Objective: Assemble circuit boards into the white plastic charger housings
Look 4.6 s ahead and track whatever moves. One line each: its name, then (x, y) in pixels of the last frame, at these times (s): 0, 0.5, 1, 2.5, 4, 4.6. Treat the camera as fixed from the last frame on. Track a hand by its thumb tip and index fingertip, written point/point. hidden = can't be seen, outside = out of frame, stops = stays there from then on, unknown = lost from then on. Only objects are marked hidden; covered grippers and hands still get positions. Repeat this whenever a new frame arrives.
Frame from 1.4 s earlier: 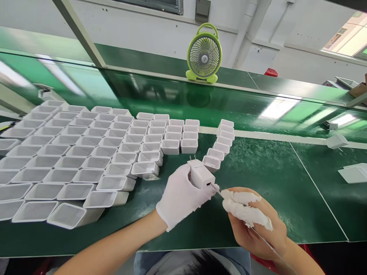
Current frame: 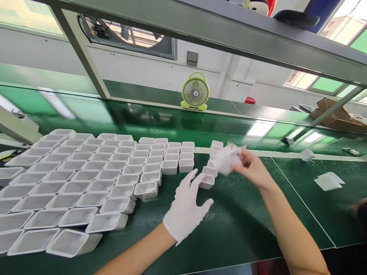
white charger housing: hidden (231, 135) (200, 151) stops
metal tweezers: (241, 154) (232, 142) (219, 150) (217, 165) (193, 189) (202, 190)
row of white charger housings: (212, 164) (212, 164) (213, 171) (213, 179) (194, 201) (170, 195)
left hand: (207, 199)/(205, 175) (202, 196)/(209, 179) (205, 197)/(209, 184) (218, 216)/(213, 198) (190, 223)/(193, 225) (140, 229)/(136, 224)
right hand: (225, 162)/(227, 156) (226, 142)/(227, 141) (216, 156)/(218, 154) (213, 170)/(215, 168) (192, 198)/(191, 191) (198, 191)/(196, 188)

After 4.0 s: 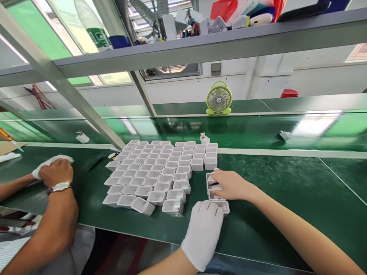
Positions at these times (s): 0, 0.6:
metal tweezers: (216, 184) (223, 184)
row of white charger housings: (216, 193) (196, 184)
left hand: (213, 212)/(217, 214) (176, 205)/(173, 200)
right hand: (215, 191)/(214, 186) (219, 184)/(218, 182)

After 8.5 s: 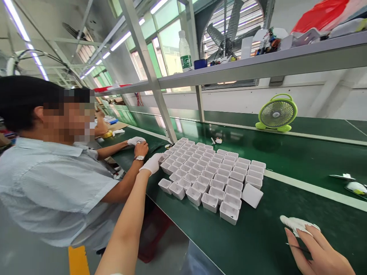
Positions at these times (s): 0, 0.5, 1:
circuit board with plug cap: (354, 186) (354, 186) (326, 180)
left hand: (166, 160)/(165, 156) (215, 200)/(225, 188) (229, 223)/(231, 227)

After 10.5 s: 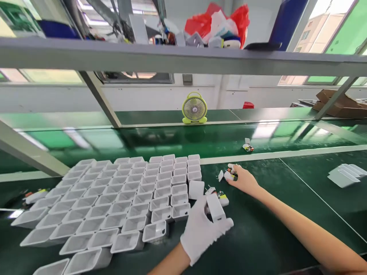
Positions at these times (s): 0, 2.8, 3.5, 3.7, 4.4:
metal tweezers: (233, 173) (230, 206) (235, 174) (230, 175) (250, 196)
white charger housing: (215, 207) (208, 201) (218, 153) stops
white charger housing: (196, 189) (196, 189) (200, 190) (200, 194) (213, 205)
circuit board with plug cap: (229, 175) (222, 177) (227, 176) (226, 176) (242, 191)
left hand: (230, 220)/(219, 198) (225, 218)/(211, 194) (197, 196)/(199, 185) (196, 197)/(199, 186) (213, 208)/(214, 196)
right hand: (228, 178)/(230, 170) (224, 205)/(219, 207) (232, 177)/(228, 172) (239, 179)/(227, 177) (252, 201)/(241, 186)

